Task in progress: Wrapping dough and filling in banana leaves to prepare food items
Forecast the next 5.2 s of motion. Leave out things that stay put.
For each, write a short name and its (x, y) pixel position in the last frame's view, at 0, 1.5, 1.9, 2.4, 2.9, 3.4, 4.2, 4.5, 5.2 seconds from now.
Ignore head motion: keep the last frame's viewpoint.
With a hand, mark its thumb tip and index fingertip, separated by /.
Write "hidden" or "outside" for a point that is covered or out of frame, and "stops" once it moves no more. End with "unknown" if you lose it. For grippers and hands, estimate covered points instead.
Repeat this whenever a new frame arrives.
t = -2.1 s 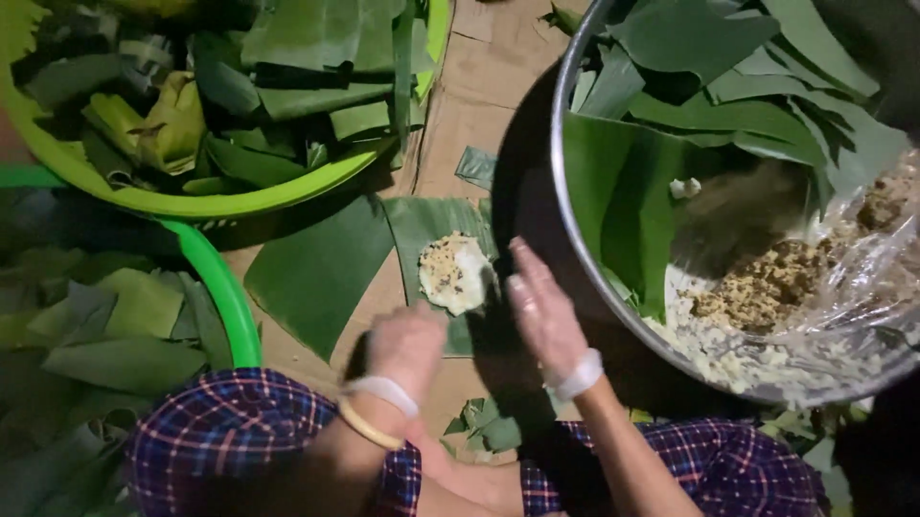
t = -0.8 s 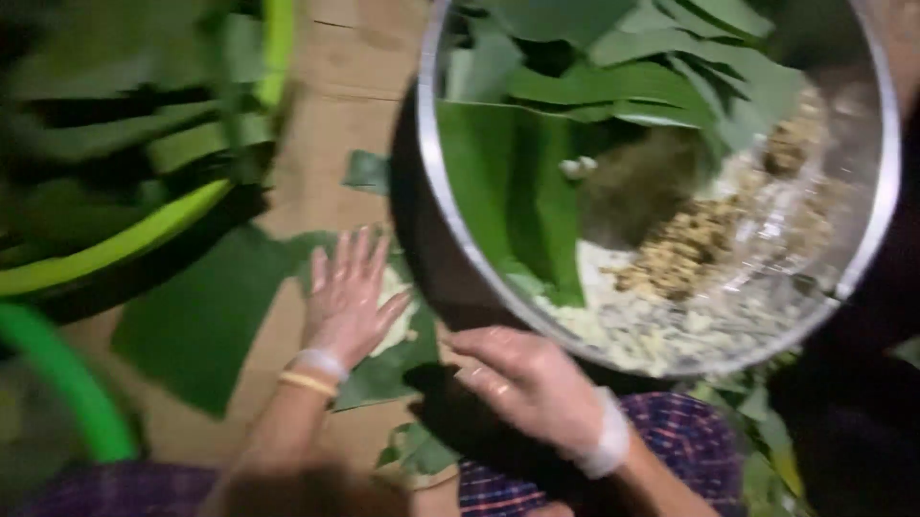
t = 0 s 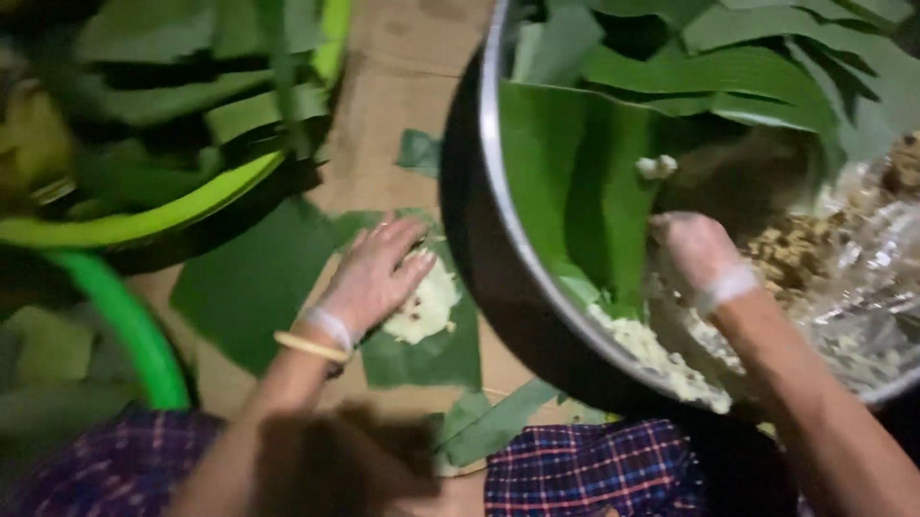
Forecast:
rectangular banana leaf wrapper: (413, 302) (413, 302) (413, 302) (413, 316) (400, 327) (402, 340) (405, 341) (398, 339) (407, 313)
flattened white dough with crumbly filling: (423, 299) (439, 280) (392, 324) (418, 319) (418, 319) (417, 338) (418, 347) (416, 337) hidden
left hand: (430, 264)/(423, 229) (319, 323)/(307, 308) (303, 275)/(310, 272) (324, 286)/(334, 297) (338, 284)/(349, 229) (355, 307)/(359, 318) (392, 363)/(380, 364) (373, 366)/(369, 373) (337, 319)/(351, 320)
right hand: (666, 252)/(661, 242) (332, 256)/(341, 213) (378, 307)/(369, 254) (427, 257)/(410, 231) (413, 279)/(408, 260) (432, 305)/(422, 299) (380, 284)/(380, 241) (441, 445)/(417, 353) (356, 304)/(353, 252)

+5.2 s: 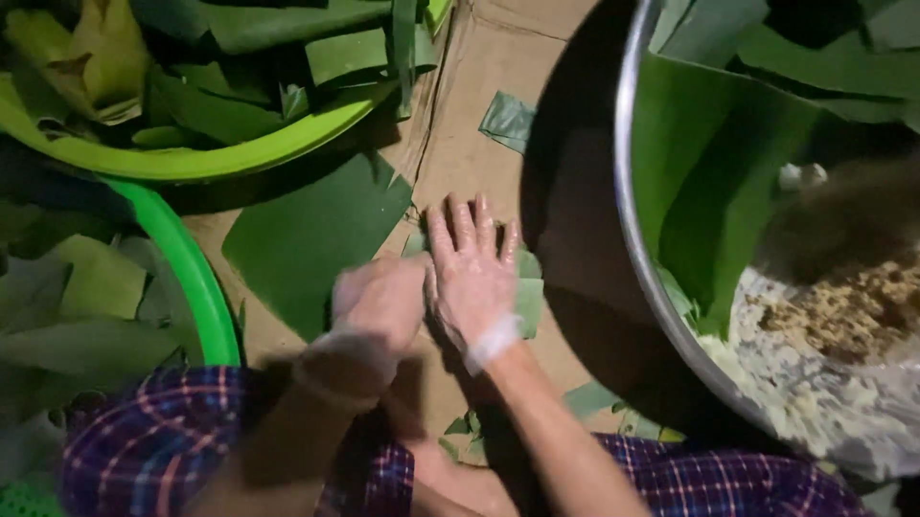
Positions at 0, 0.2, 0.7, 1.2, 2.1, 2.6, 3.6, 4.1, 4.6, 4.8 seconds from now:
rectangular banana leaf wrapper: (482, 287) (466, 282) (477, 275) (460, 306) hidden hidden hidden hidden hidden hidden
tapered dark green banana leaf piece: (312, 237) (312, 237) (322, 249) (334, 266) (314, 302) (442, 256) (469, 268) (458, 257) stops
lump of white dough: hidden hidden hidden hidden hidden hidden outside (467, 295) (456, 296) (466, 288)
left hand: (403, 283)/(414, 285) (386, 283)/(373, 270) (353, 204)/(391, 167) (309, 220)/(325, 195) (329, 209)/(330, 196) (383, 296)/(361, 282) (421, 288)/(423, 279) (451, 283)/(465, 262) (439, 290)/(457, 270) (420, 315)/(449, 272)
right hand: (431, 271)/(434, 212) (406, 263)/(420, 201) (413, 271)/(425, 207) (479, 316)/(494, 284) outside (801, 249)/(797, 266) (916, 336)/(876, 306) (477, 285)/(483, 269) (472, 302)/(477, 267) (485, 285)/(493, 278)

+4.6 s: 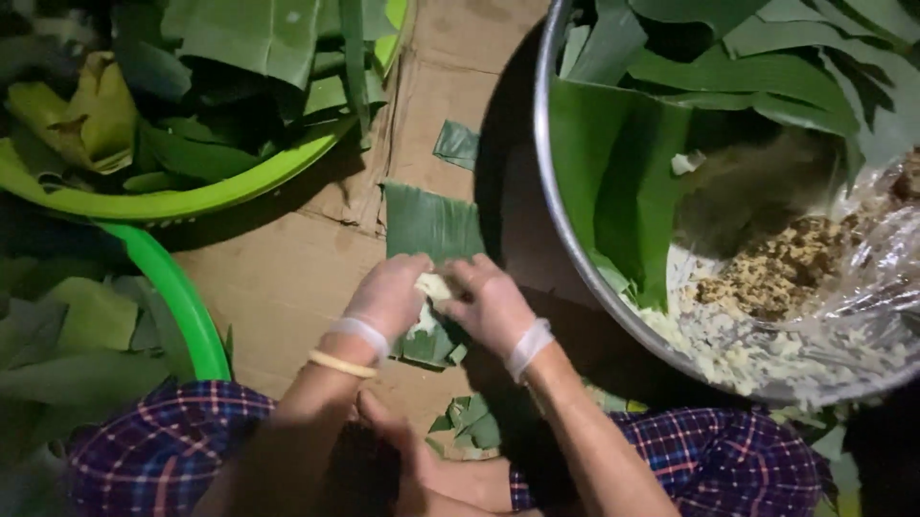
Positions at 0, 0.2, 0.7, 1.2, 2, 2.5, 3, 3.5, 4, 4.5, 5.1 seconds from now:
lump of white dough: (430, 297) (437, 290) (439, 283) (430, 284) (433, 269) (432, 288) (459, 286) (485, 283) (424, 283) stops
left hand: (414, 293)/(428, 274) (398, 316)/(421, 277) (424, 274)/(431, 270) (430, 279)/(429, 262) (410, 283)/(416, 272) (405, 274)/(410, 271) (378, 278)/(384, 255) (335, 293)/(333, 275) (411, 364)/(405, 349) (424, 354)/(412, 342) outside/(619, 488)
right hand: (445, 301)/(446, 270) (455, 286)/(461, 278) (456, 288)/(457, 276) (751, 294)/(730, 276) (430, 302)/(421, 284) (441, 275)/(441, 260) (409, 256)/(417, 196) (378, 254)/(408, 197) (445, 292)/(442, 224) (348, 268)/(355, 205) (732, 319)/(719, 305)

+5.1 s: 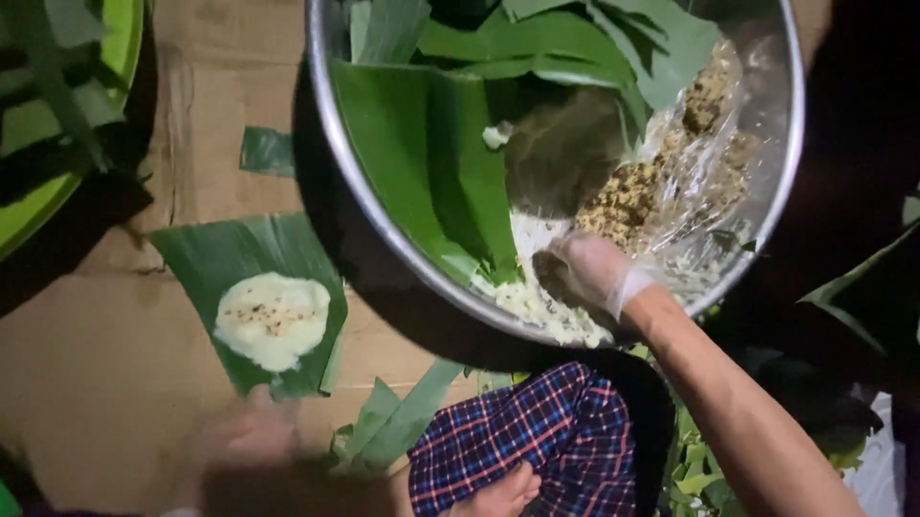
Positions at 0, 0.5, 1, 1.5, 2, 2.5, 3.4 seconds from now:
right hand: (562, 274)/(550, 265) (531, 271)/(526, 255) (586, 249)/(586, 253) (466, 275)/(465, 274) (278, 315)/(240, 271) (191, 327)/(184, 253) (308, 347)/(315, 284)

